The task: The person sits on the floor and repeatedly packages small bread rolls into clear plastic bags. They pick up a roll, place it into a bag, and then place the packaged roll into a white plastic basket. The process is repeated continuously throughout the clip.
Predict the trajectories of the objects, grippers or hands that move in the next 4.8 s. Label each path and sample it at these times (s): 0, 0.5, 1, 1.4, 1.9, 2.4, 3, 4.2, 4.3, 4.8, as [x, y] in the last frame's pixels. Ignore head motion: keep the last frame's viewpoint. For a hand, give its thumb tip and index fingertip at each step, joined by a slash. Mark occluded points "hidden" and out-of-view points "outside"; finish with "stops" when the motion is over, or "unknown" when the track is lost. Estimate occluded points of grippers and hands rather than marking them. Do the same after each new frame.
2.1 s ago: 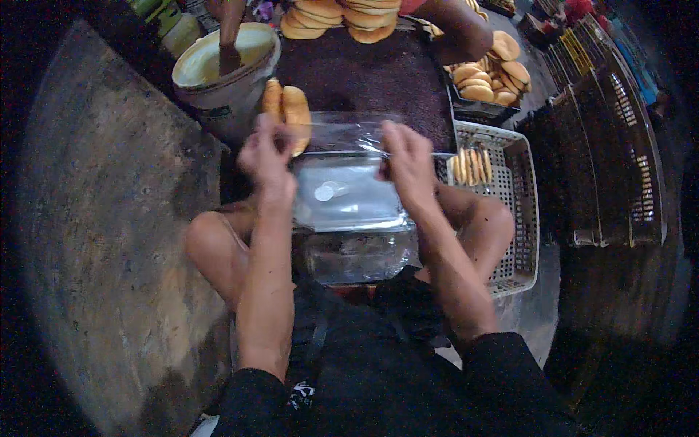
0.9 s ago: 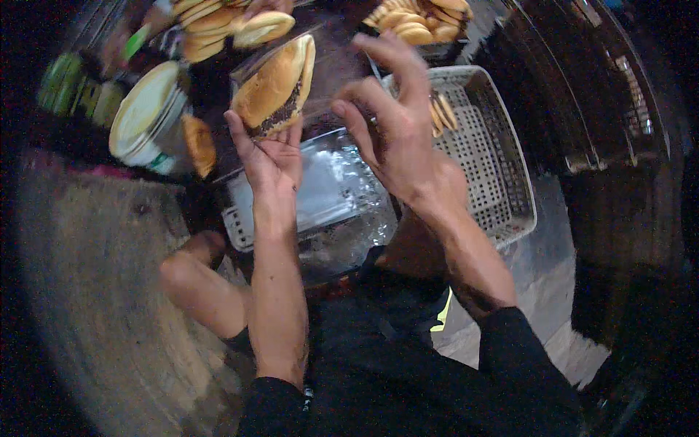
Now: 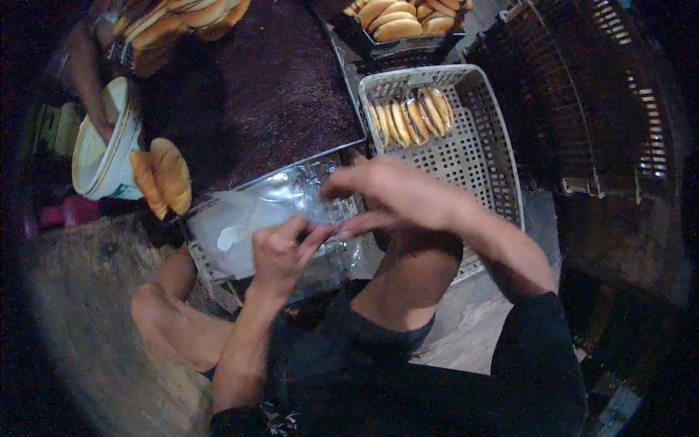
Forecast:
filled bread roll: [171, 175] [171, 175] [201, 160] [261, 145] [316, 109] [455, 103] [476, 144] hidden hidden hidden
clear plastic bag: [311, 208] [180, 218] [126, 237] [226, 158] [316, 108] [455, 103] [476, 144] hidden hidden hidden
filled bread roll: hidden hidden hidden hidden hidden hidden [158, 206] [281, 153] [305, 157] [271, 103]
clear plastic bag: hidden hidden hidden hidden hidden [257, 246] [318, 141] [182, 175] [218, 156] [284, 97]
left hand: [328, 231]/[310, 230] [143, 210]/[148, 206] [102, 278]/[113, 246] [155, 209]/[185, 154] [283, 104]/[315, 100] [278, 250]/[255, 256] [244, 185]/[297, 201] [114, 246]/[126, 223] [129, 226]/[153, 198] [225, 136]/[267, 118]
right hand: [350, 216]/[336, 191] [222, 196]/[239, 203] [220, 146]/[229, 137] [331, 120]/[329, 94] [358, 157]/[343, 92] [459, 106]/[473, 95] [385, 207]/[374, 213] [315, 138]/[304, 107] [346, 132]/[321, 102] [351, 173]/[366, 141]

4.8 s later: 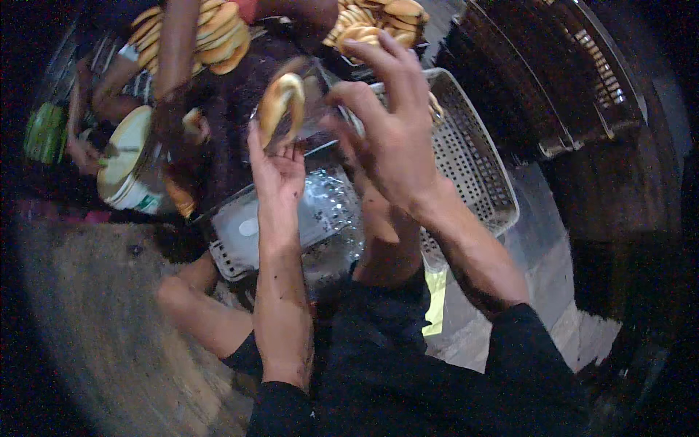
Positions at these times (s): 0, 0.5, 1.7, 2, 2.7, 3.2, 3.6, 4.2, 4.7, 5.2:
filled bread roll: [282, 111] [449, 89] [444, 102] stops
clear plastic bag: [291, 109] [449, 91] [444, 102] stops
filled bread roll: hidden [199, 187] [226, 153] [299, 155] [315, 99] [397, 172] hidden hidden hidden hidden
clear plastic bag: hidden [285, 218] [181, 203] [233, 171] [320, 101] [396, 173] hidden hidden hidden hidden
filled bread roll: hidden hidden hidden hidden hidden hidden [196, 182] [196, 182] [238, 154] [267, 150]
clear plastic bag: hidden hidden hidden hidden hidden [287, 217] [269, 201] [200, 193] [182, 193] [258, 148]
left hand: [253, 127]/[280, 120] [297, 230]/[281, 242] [150, 245]/[165, 231] [168, 211]/[191, 194] [270, 104]/[300, 104] [296, 230]/[274, 242] [308, 206]/[305, 220] [149, 219]/[161, 219] [149, 245]/[167, 235] [211, 182]/[230, 163]
right hand: [336, 118]/[339, 89] [454, 88]/[469, 76] [245, 157]/[256, 149] [344, 117]/[323, 104] [348, 121]/[332, 82] [399, 164]/[408, 146] [293, 202]/[299, 195] [219, 185]/[226, 184] [257, 136]/[257, 119] [292, 132]/[301, 115]

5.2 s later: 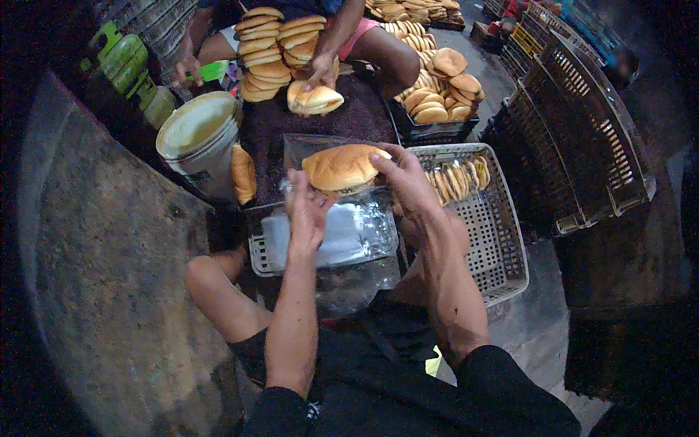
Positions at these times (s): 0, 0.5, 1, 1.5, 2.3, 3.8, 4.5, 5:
filled bread roll: [345, 167] [395, 147] [438, 223] hidden hidden hidden hidden hidden
clear plastic bag: [333, 164] [394, 147] [438, 223] hidden hidden hidden hidden hidden
filled bread roll: hidden hidden [262, 176] [262, 176] [284, 161] [450, 226] hidden hidden
clear plastic bag: hidden hidden [322, 236] [350, 179] [212, 184] [449, 227] hidden hidden
filled bread roll: hidden hidden hidden hidden hidden [261, 176] [261, 176] [283, 161]
clear plastic bag: hidden hidden hidden hidden hidden [332, 238] [328, 172] [215, 191]
left hand: [290, 176]/[306, 168] [379, 145]/[380, 149] [332, 249]/[313, 255] [328, 199]/[344, 207] [176, 219]/[199, 209] [331, 250]/[314, 258] [289, 164]/[298, 166] [178, 225]/[197, 213]
right hand: [376, 158]/[380, 148] [421, 171]/[420, 136] [436, 193]/[440, 186] [382, 198]/[382, 200] [295, 166]/[302, 158] [445, 212]/[452, 205] [368, 172]/[368, 186] [295, 171]/[302, 164]

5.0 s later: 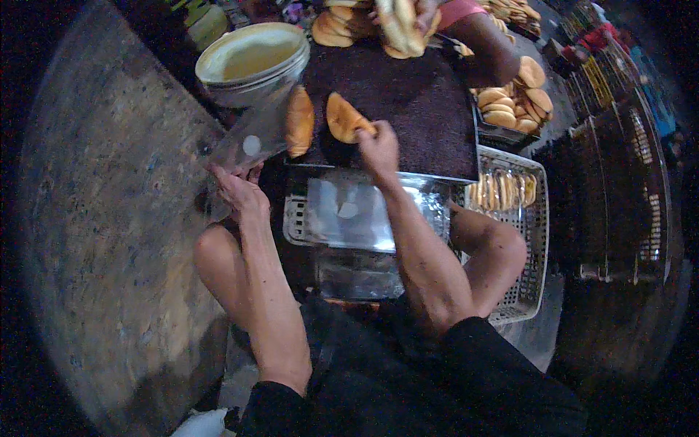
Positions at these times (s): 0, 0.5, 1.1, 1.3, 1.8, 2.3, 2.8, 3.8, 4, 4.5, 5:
filled bread roll: [347, 118] [447, 150] [514, 167] [509, 225] hidden hidden hidden hidden hidden hidden hidden
clear plastic bag: [260, 133] [430, 144] [515, 167] [509, 226] hidden hidden hidden hidden hidden hidden hidden
filled bread roll: hidden hidden [318, 130] [318, 130] [318, 130] [318, 130] [410, 142] [519, 208] [510, 226] hidden hidden
clear plastic bag: hidden hidden hidden hidden [416, 201] [348, 136] [300, 134] [517, 208] [509, 227] hidden hidden
clear plastic bag: hidden hidden hidden hidden hidden hidden hidden hidden [369, 216] [446, 152] [251, 147]
left hand: [205, 166]/[230, 154] [363, 139]/[388, 127] [478, 152]/[469, 166] [391, 219]/[363, 229] [426, 211]/[403, 213] [299, 103]/[295, 116] [233, 143]/[249, 137] [434, 203]/[411, 213] [375, 230]/[350, 233] [430, 190]/[428, 202] [225, 172]/[242, 172]
right hand: [362, 133]/[371, 128] [498, 148]/[486, 139] [510, 191]/[527, 176] [502, 228]/[515, 224] [451, 208]/[455, 191] [397, 148]/[393, 153] [442, 145]/[438, 133] [509, 221]/[522, 214] [506, 232]/[518, 226] [474, 202]/[474, 199] [325, 151]/[346, 137]

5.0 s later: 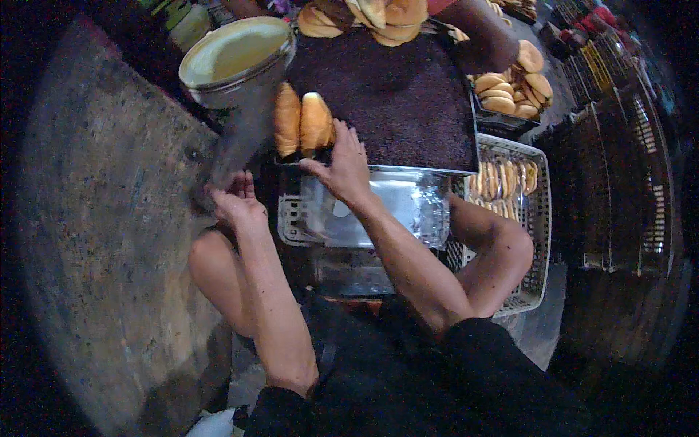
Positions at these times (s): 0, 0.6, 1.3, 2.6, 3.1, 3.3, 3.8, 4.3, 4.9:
filled bread roll: [316, 122] [473, 173] [506, 150] hidden hidden hidden hidden hidden hidden
clear plastic bag: [240, 147] [352, 133] [501, 149] hidden hidden hidden hidden hidden hidden
filled bread roll: hidden hidden [313, 116] [313, 116] [313, 116] [315, 113] [387, 123] [462, 154] [491, 128]
clear plastic bag: hidden hidden hidden [416, 170] [361, 135] [226, 152] [239, 145] [417, 154] [517, 142]
left hand: [215, 176]/[232, 174] [265, 145]/[281, 127] [485, 132]/[481, 140] [355, 184]/[342, 194] [284, 125]/[293, 131] [178, 169]/[196, 163] [195, 175]/[212, 170] [293, 133]/[309, 127] [462, 113]/[454, 124]
right hand: [318, 148]/[340, 132] [511, 160]/[492, 141] [507, 180]/[532, 150] [487, 150]/[477, 154] [382, 155]/[372, 167] [316, 144]/[332, 139] [412, 124]/[413, 117] [504, 137]/[492, 123] [504, 164]/[520, 128]

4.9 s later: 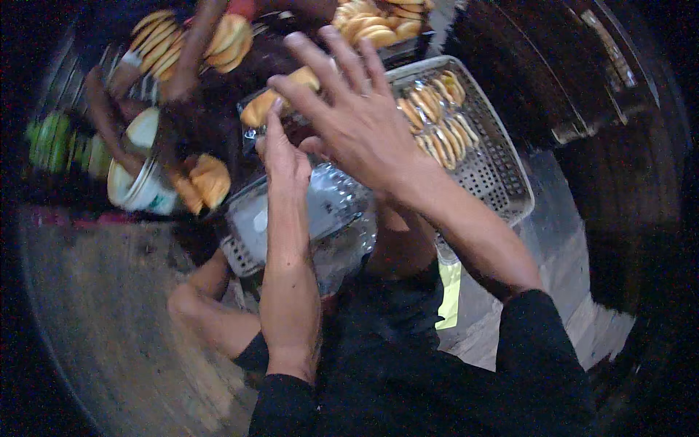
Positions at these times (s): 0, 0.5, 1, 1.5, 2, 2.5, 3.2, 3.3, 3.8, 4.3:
filled bread roll: [278, 98] [482, 117] [504, 135] hidden hidden hidden hidden hidden hidden hidden
clear plastic bag: [278, 101] [482, 118] [504, 135] hidden hidden hidden hidden hidden hidden hidden
filled bread roll: hidden [212, 174] [212, 174] [212, 174] [274, 138] [371, 114] [236, 129] [250, 122] [484, 161] hidden
clear plastic bag: hidden [298, 215] [283, 164] [186, 190] [185, 170] [259, 124] [227, 131] [249, 122] [483, 161] hidden
clear plastic bag: hidden hidden hidden hidden hidden hidden hidden hidden [287, 209] [312, 182]
left hand: [274, 97]/[300, 102] [307, 228]/[286, 240] [289, 182]/[294, 190] [153, 228]/[165, 221] [146, 221]/[163, 202] [184, 158]/[202, 136] [208, 159]/[229, 142] [226, 135]/[248, 126] [305, 220]/[278, 234] [286, 212]/[271, 225]
right hand: [327, 115]/[300, 76] [486, 123]/[506, 108] [298, 169]/[305, 160] [222, 179]/[232, 163] [286, 119]/[284, 100] [410, 84]/[376, 66] [270, 137]/[260, 117] [284, 141]/[264, 108] [484, 176]/[495, 162] [376, 157]/[375, 123]

